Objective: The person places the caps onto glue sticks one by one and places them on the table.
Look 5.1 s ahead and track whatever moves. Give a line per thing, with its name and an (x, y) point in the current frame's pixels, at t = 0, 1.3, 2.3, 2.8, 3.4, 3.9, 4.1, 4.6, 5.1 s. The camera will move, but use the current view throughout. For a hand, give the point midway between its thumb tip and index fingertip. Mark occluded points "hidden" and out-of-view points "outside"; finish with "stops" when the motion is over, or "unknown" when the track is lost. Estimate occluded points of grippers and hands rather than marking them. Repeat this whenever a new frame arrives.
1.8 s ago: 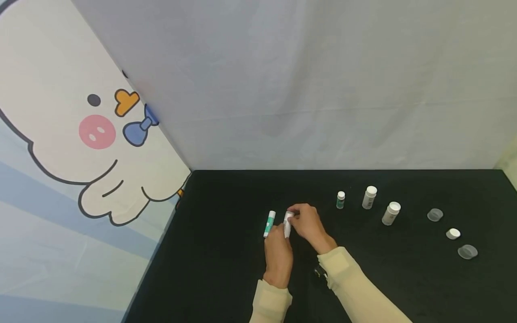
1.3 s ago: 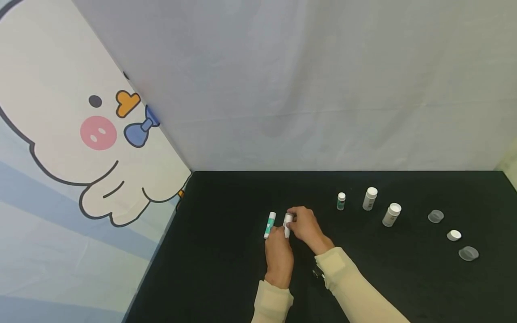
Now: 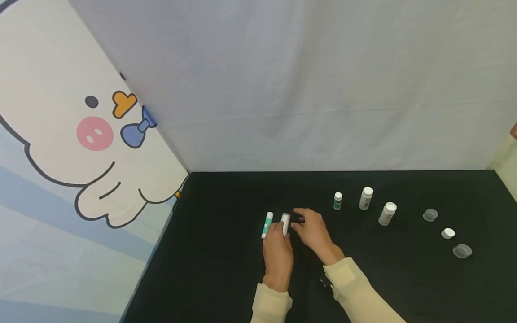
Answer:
left hand: (280, 225) (299, 221) (310, 217) (314, 214) (320, 212) (323, 209) (324, 208) (326, 205) (330, 201)
right hand: (289, 214) (323, 223) (354, 229) (375, 229) (400, 231) (420, 233) (430, 235) (448, 236) (445, 238)

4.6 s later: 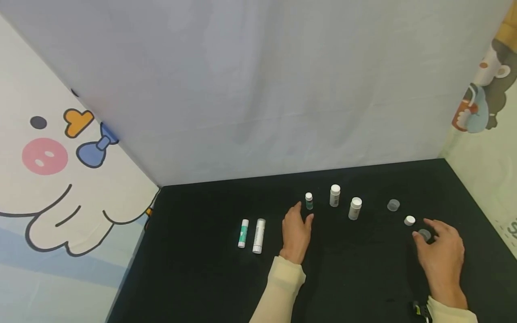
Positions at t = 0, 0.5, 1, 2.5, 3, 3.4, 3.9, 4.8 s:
green and white glue stick: (309, 202) (309, 202) (309, 203) (302, 215) (300, 220) (296, 224) (296, 228) (293, 236)
clear plastic cap: (424, 235) (424, 235) (423, 236) (413, 234) (398, 231) (383, 229) (364, 226) (328, 225)
left hand: (299, 205) (302, 201) (305, 199) (297, 212) (294, 217) (291, 221) (291, 224) (289, 232)
right hand: (409, 224) (407, 225) (409, 228) (404, 226) (390, 224) (375, 221) (358, 219) (322, 219)

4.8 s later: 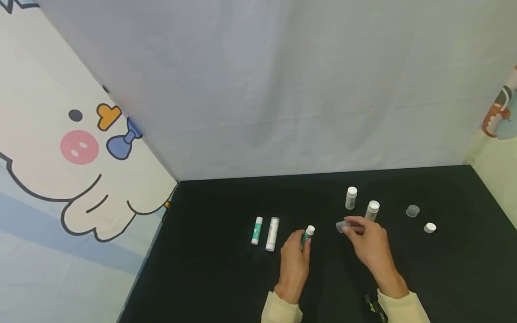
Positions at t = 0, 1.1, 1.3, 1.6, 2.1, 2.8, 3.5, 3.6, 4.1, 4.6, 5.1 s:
clear plastic cap: (343, 227) (317, 230) (318, 230) (328, 227) (387, 229) (407, 234) stops
small white cap: (430, 228) (430, 228) (430, 228) (430, 228) (430, 228) (427, 227) (425, 226) (422, 225) (392, 223) (353, 225) (334, 229)
right hand: (337, 220) (313, 224) (314, 222) (323, 221) (376, 222) (408, 220) (414, 218) (411, 218) (382, 218) (344, 221) (326, 224)

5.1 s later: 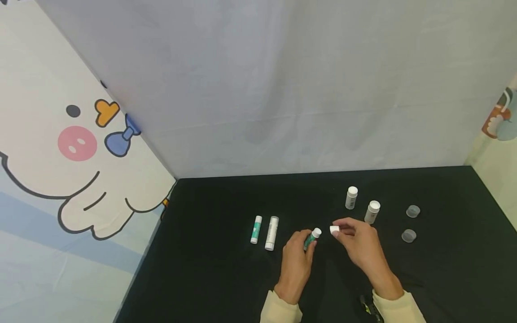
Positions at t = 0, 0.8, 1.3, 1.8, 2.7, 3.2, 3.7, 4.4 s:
green and white glue stick: (312, 239) (310, 240) (310, 241) (310, 242) (308, 241) (307, 243) (299, 239) (292, 235)
small white cap: (334, 230) (322, 232) (321, 233) (320, 235) (313, 235) (311, 237) (303, 231) (293, 223)
left hand: (308, 233) (307, 234) (307, 234) (307, 236) (303, 241) (301, 241) (295, 239) (283, 235)
right hand: (327, 224) (314, 226) (312, 227) (311, 228) (304, 232) (301, 234) (294, 224) (287, 218)

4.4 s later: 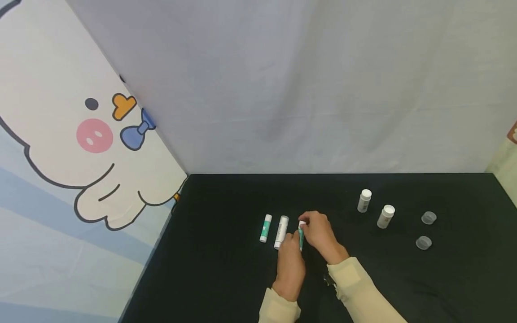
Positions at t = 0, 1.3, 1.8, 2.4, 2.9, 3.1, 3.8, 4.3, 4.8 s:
left hand: (293, 236) (299, 238) (322, 236) (349, 225) (359, 223) (361, 222) (370, 216) (376, 213) (377, 214)
right hand: (296, 219) (321, 226) (358, 231) (398, 230) (411, 233) stops

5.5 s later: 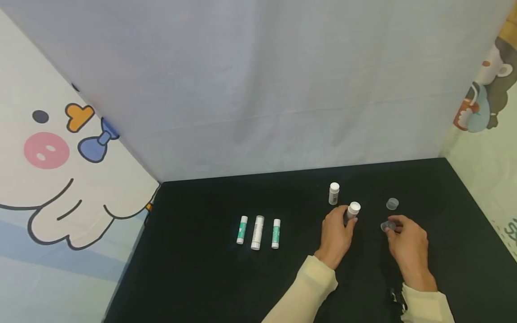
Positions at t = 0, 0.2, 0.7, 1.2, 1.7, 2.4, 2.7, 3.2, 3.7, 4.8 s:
clear plastic cap: (388, 226) (385, 224) (371, 221) (359, 220) (349, 219) (338, 220) (330, 223) (321, 226) (316, 230) (312, 235)
white glue stick: (351, 214) (349, 214) (343, 221) (333, 225) (322, 228) (313, 233) (312, 235) (308, 239) (306, 243) (305, 243)
left hand: (344, 211) (341, 213) (336, 219) (326, 223) (316, 228) (308, 232) (306, 235) (303, 237) (302, 241) (300, 246)
right hand: (378, 220) (376, 218) (364, 215) (353, 215) (343, 214) (332, 216) (325, 219) (316, 221) (309, 224) (304, 229)

